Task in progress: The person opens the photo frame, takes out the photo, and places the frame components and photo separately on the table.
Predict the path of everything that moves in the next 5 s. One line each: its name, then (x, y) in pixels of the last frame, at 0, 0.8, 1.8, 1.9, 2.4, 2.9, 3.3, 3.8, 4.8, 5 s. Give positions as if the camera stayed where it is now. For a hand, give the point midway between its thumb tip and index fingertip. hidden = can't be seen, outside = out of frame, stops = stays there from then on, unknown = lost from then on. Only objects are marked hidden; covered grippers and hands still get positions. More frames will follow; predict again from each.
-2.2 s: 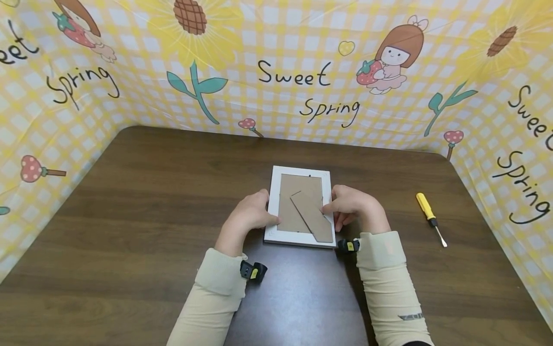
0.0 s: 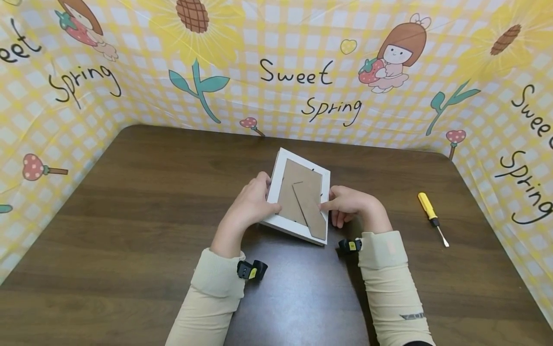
white wooden picture frame: (298, 196) (299, 193) (306, 189) (307, 190) (313, 187) (316, 185) (318, 184) (322, 181) (321, 187) (321, 188)
brown cardboard backing with stand: (302, 196) (304, 194) (309, 191) (310, 192) (316, 191) (318, 191) hidden hidden hidden hidden
left hand: (267, 195) (273, 186) (286, 183) (288, 184) (299, 185) (302, 186) (307, 188) (314, 189) (304, 211) (302, 219)
right hand: (315, 207) (314, 209) (312, 210) (311, 210) (313, 209) (315, 198) (324, 153) (321, 152) (319, 157) (319, 158)

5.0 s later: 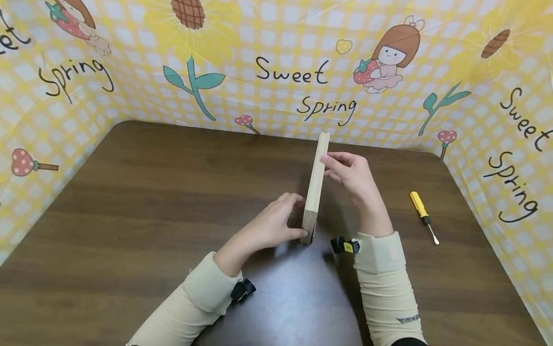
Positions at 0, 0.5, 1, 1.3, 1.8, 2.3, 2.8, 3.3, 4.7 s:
white wooden picture frame: (316, 186) (319, 186) (321, 186) (320, 187) (316, 187) (313, 187) (312, 189) (304, 195) (292, 203)
photo of a flower pot: hidden hidden hidden hidden (312, 194) (310, 191) (308, 192) (300, 195) (290, 202)
left hand: (296, 217) (300, 225) (301, 225) (301, 226) (298, 229) (296, 228) (295, 228) (284, 234) (273, 234)
right hand: (314, 156) (317, 157) (320, 158) (321, 159) (320, 160) (319, 162) (319, 160) (314, 168) (310, 181)

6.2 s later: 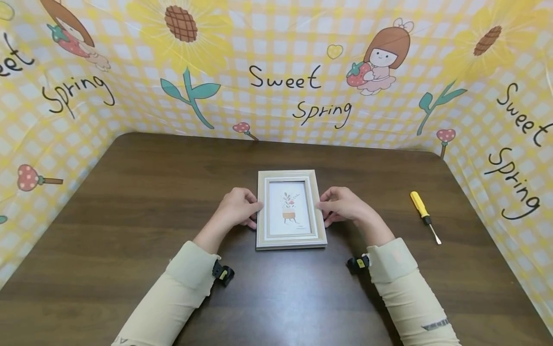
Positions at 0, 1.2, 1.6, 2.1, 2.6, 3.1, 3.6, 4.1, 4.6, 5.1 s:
white wooden picture frame: (289, 209) (291, 206) (298, 205) (315, 201) (333, 196) (348, 194) (359, 198) (362, 202) (366, 205) (368, 206)
left hand: (252, 205) (254, 201) (260, 200) (276, 197) (294, 193) (309, 193) (318, 197) (321, 202) (325, 205) (327, 207)
right hand: (309, 204) (310, 207) (316, 204) (332, 199) (349, 196) (365, 195) (375, 199) (378, 204) (382, 207) (384, 207)

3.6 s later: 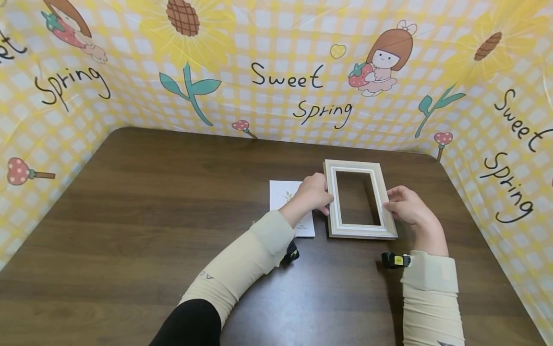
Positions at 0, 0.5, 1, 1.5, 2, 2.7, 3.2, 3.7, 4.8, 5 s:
white wooden picture frame: (359, 199) (362, 203) (365, 206) stops
left hand: (317, 197) (320, 202) (325, 205) (326, 207) (326, 205) (282, 183) (257, 190) (260, 207) stops
right hand: (373, 199) (376, 205) (380, 208) (382, 208) (381, 205) (373, 183) (336, 178) (309, 191) (299, 202) (298, 202)

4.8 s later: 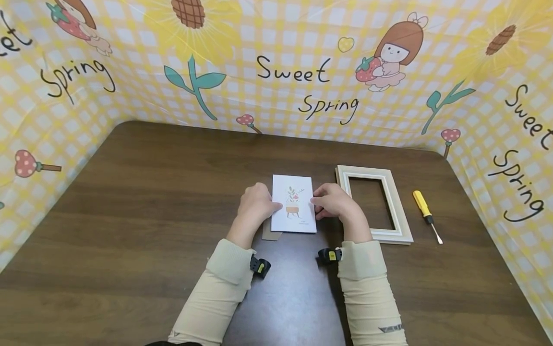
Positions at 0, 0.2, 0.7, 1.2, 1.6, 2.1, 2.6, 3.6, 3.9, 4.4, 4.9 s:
clear plastic sheet: (293, 203) (293, 202) (292, 201) (286, 199) (281, 197) (272, 194) (256, 189) (233, 194) (233, 197) (233, 198) (238, 201)
left hand: (267, 205) (267, 206) (267, 206) (259, 199) (254, 195) (246, 189) (230, 186) (206, 193) (204, 197) (203, 198) (206, 187)

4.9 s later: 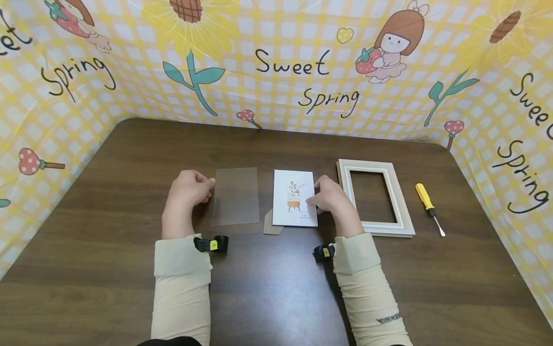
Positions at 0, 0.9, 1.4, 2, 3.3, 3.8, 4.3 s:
photo of a flower pot: (295, 198) (295, 198) (295, 198) (294, 197) (286, 191) (283, 189) (278, 184)
left hand: (207, 183) (263, 193) (267, 195) (267, 195) (259, 189) (256, 184) (250, 181)

